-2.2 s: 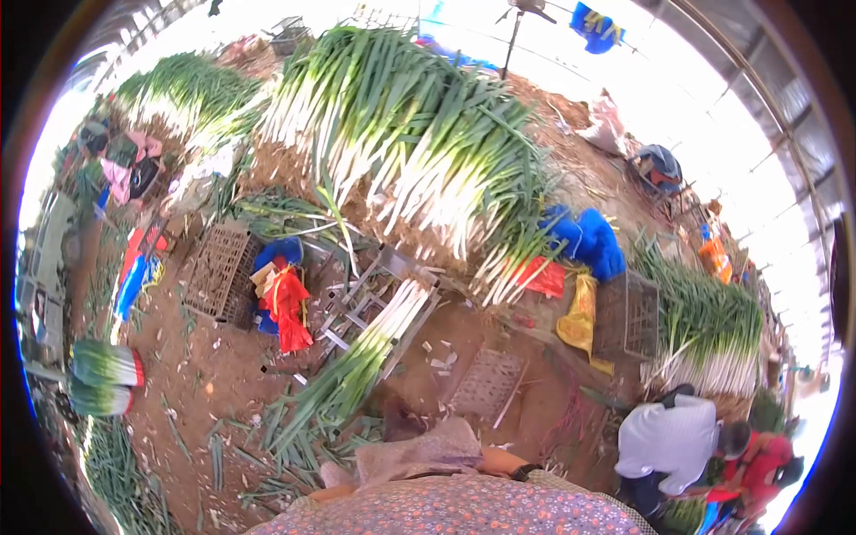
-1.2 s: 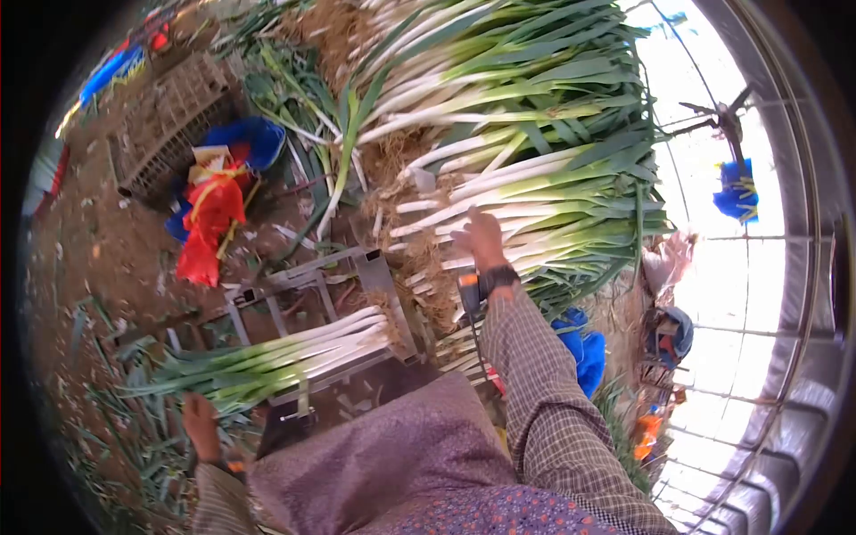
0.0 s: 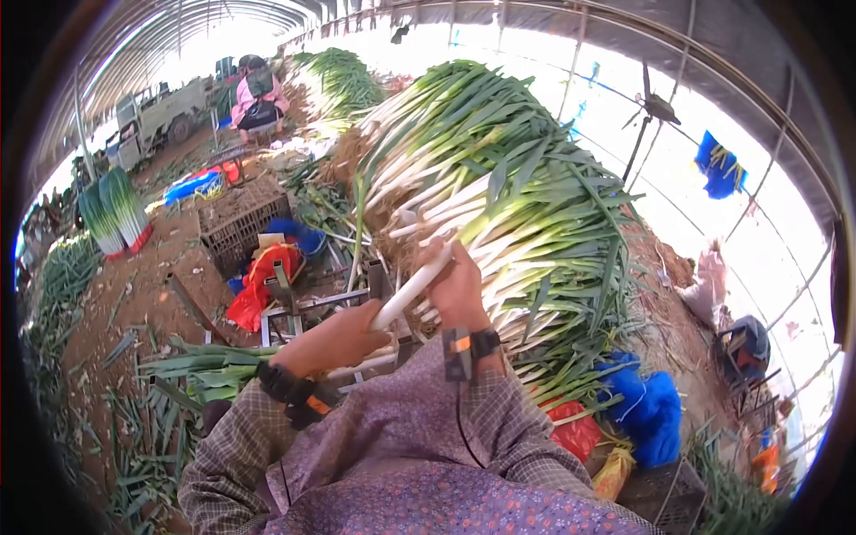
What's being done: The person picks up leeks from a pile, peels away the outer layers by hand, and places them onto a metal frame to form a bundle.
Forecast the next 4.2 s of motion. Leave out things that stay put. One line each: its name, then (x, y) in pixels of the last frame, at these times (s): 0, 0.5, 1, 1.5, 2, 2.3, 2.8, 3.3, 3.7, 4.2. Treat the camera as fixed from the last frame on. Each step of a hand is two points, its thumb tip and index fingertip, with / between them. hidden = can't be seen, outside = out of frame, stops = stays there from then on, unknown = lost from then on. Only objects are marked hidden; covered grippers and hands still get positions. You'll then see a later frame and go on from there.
thick leek with long leaves: (452, 249) (335, 244) (223, 280) (270, 338) (300, 335) (299, 348) (305, 347) (314, 348) stops
slender leek with long leaves: hidden hidden hidden hidden hidden hidden hidden hidden (470, 188) (497, 226)
left hand: (391, 336)/(382, 323) (276, 354)/(282, 342) (243, 349)/(246, 349) (248, 350)/(248, 343) (270, 336)/(271, 327) (276, 348)/(275, 340) (276, 350)/(277, 344) stops
right hand: (451, 239)/(442, 240) (350, 215)/(351, 214) (239, 292)/(229, 275) (321, 335)/(315, 325) (341, 328)/(337, 324) (346, 334)/(346, 335) (341, 343)/(343, 336) (346, 336)/(344, 330) (444, 191)/(456, 189) (473, 239)/(495, 230)

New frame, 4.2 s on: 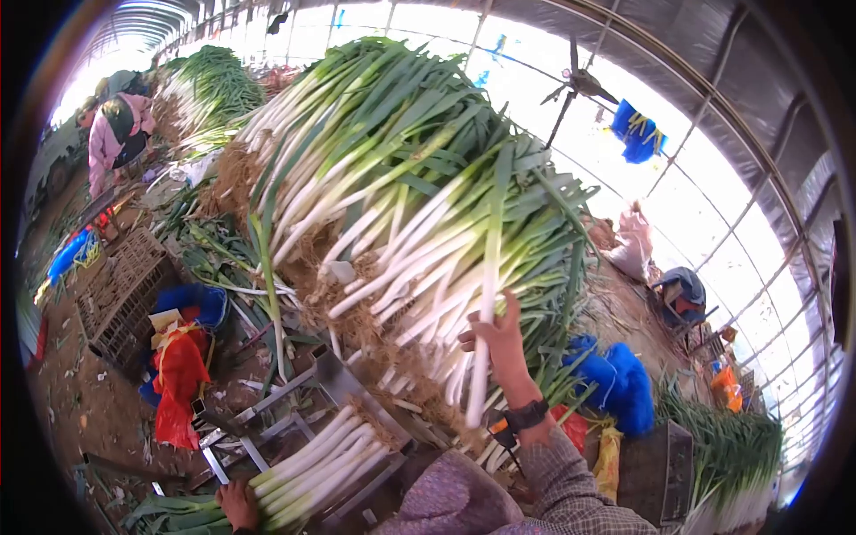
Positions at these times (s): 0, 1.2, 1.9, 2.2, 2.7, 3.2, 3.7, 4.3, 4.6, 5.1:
slender leek with long leaves: (490, 281) (237, 471) (246, 463) (268, 464) (275, 458) stops
slender leek with short leaves: hidden hidden hidden hidden hidden (429, 211) (480, 243) (528, 310) (500, 323) (541, 369)
left hand: (249, 489)/(246, 480) (244, 490)/(242, 483) (230, 488)/(227, 482) (235, 477)/(233, 479) stops
right hand: (478, 318)/(495, 292) (263, 467)/(246, 458) (290, 444)/(276, 438) (295, 454)/(287, 447) (291, 349)/(288, 341) (402, 239)/(408, 228) (470, 254)/(489, 228) (531, 325)/(514, 320) (510, 344)/(490, 342) (553, 367)/(548, 356)

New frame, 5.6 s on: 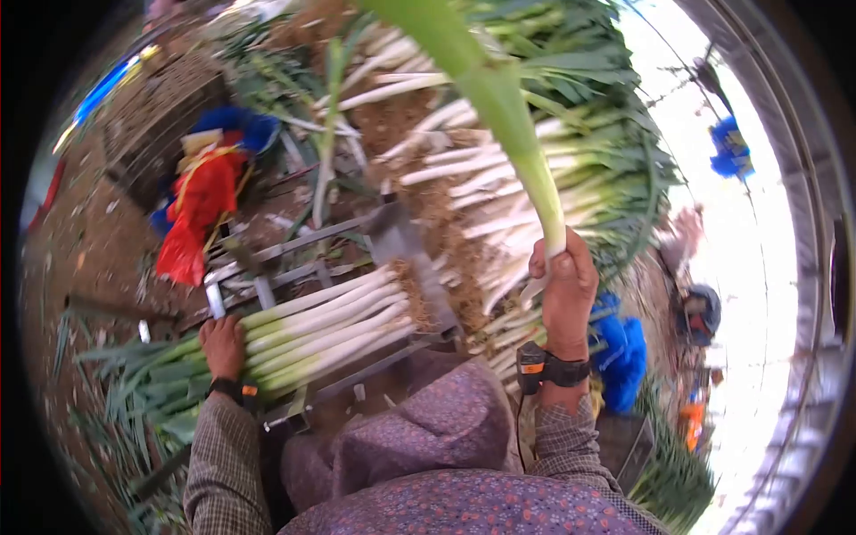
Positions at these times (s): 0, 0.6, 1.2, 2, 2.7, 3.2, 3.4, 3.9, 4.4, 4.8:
slender leek with short leaves: (551, 227) (480, 108) (453, 127) (597, 295) (518, 318) (545, 348) (586, 340) (217, 312) (254, 301) (238, 307)
left hand: (238, 327)/(237, 320) (240, 323)/(235, 319) (242, 321)/(238, 318) (237, 322)/(232, 319) (232, 322)/(222, 316) (228, 321)/(219, 313) (228, 324)/(226, 316) (238, 328)/(235, 316) (241, 327)/(239, 330) (219, 326)/(214, 318)
right hand: (557, 254)/(551, 227) (529, 227)/(548, 201) (499, 127)/(489, 117) (664, 281)/(660, 273) (505, 309)/(506, 319) (552, 342)/(546, 338) (605, 325)/(598, 321) (266, 330)/(227, 298) (301, 281)/(288, 272) (319, 288)/(318, 277)

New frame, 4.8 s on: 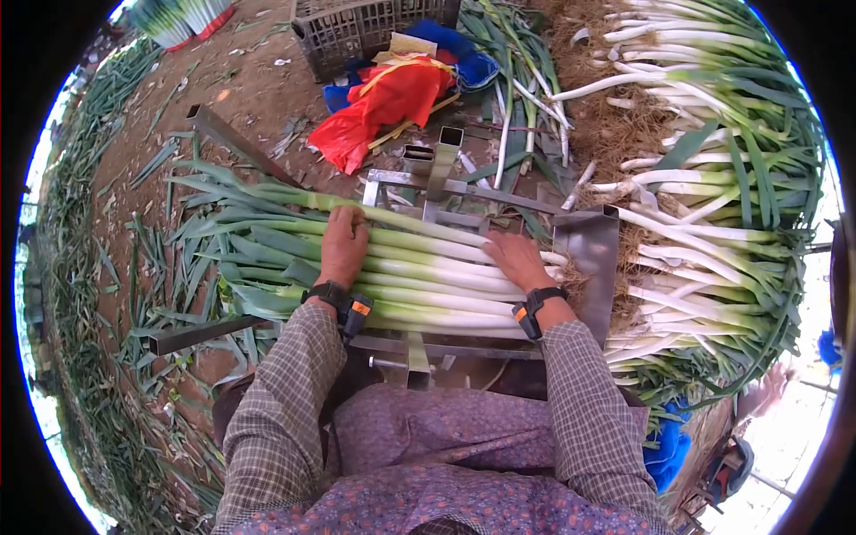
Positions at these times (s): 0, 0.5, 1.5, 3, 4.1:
slender leek with short leaves: (395, 219) (427, 233) (455, 237) stops
left hand: (361, 227)/(361, 215) (376, 228)/(373, 220) stops
right hand: (486, 248)/(488, 237) (507, 260)/(506, 240) (704, 273)/(698, 255) (675, 237)/(680, 241) (723, 258)/(747, 245)

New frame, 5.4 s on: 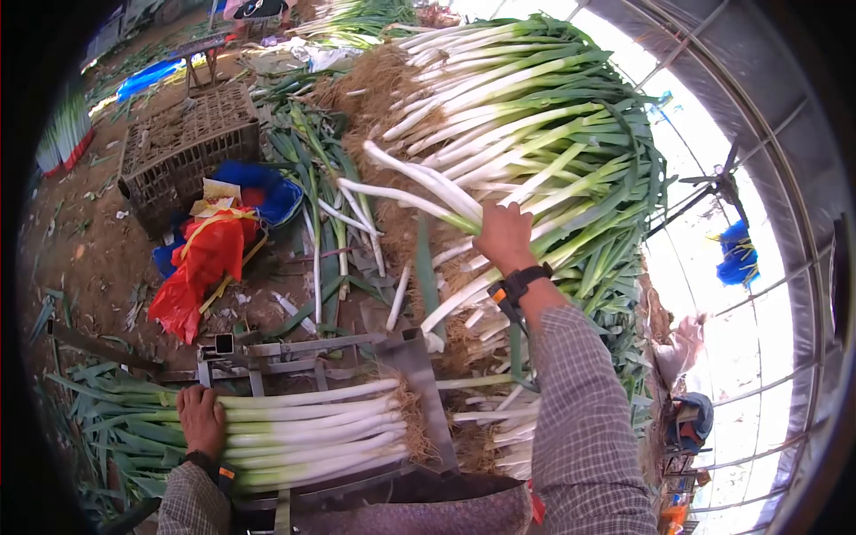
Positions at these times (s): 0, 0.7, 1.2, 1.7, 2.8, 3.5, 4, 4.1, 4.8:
small bunch of leeks: (471, 218) hidden (736, 348) (566, 359) hidden hidden hidden hidden hidden
leek with curved white stem: hidden hidden (520, 260) (520, 260) (588, 380) (611, 532) (644, 522) (656, 532) outside
left hand: (216, 407)/(212, 396) (215, 404)/(210, 395) (213, 401)/(208, 391) (214, 403)/(208, 390) (215, 405)/(210, 398) (178, 389)/(177, 378) outside outside outside

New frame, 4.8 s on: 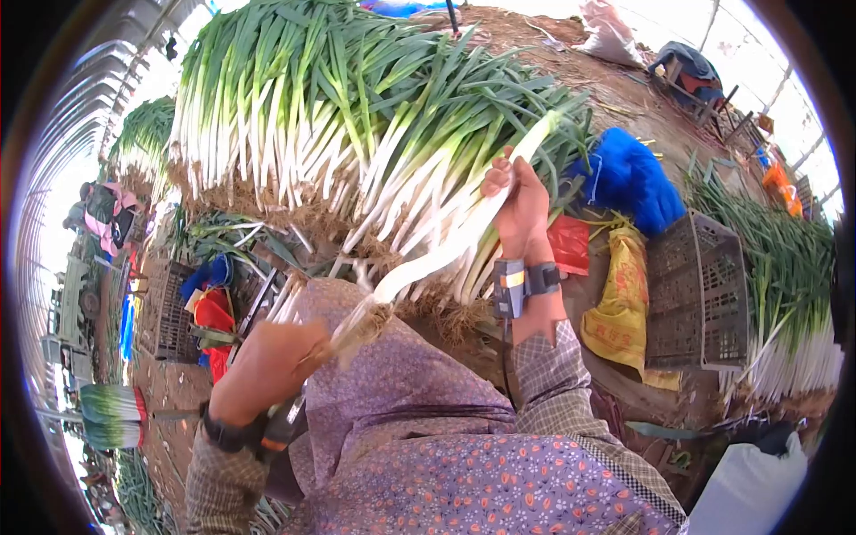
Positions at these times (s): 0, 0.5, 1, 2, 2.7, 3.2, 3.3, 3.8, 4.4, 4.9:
leek with curved white stem: (492, 201) (537, 216) (525, 233) hidden hidden hidden hidden hidden hidden hidden
thick straight leek: hidden hidden hidden (90, 413) (105, 461) (129, 526) outside outside outside outside
white leek peel: hidden hidden hidden hidden hidden hidden (141, 522) outside (127, 511) hidden
left hand: (321, 351)/(315, 351) (173, 459)/(172, 457) (158, 408)/(158, 404) (101, 411)/(95, 397) (113, 478)/(116, 479) (137, 524)/(134, 522) (146, 527)/(139, 523) unknown
right hand: (524, 157)/(513, 152) (531, 216)/(534, 216) (436, 194)/(441, 204) (163, 443)/(145, 413) (171, 464)/(149, 443) (176, 532)/(155, 506) outside/(178, 529) outside (152, 516)/(139, 510) outside

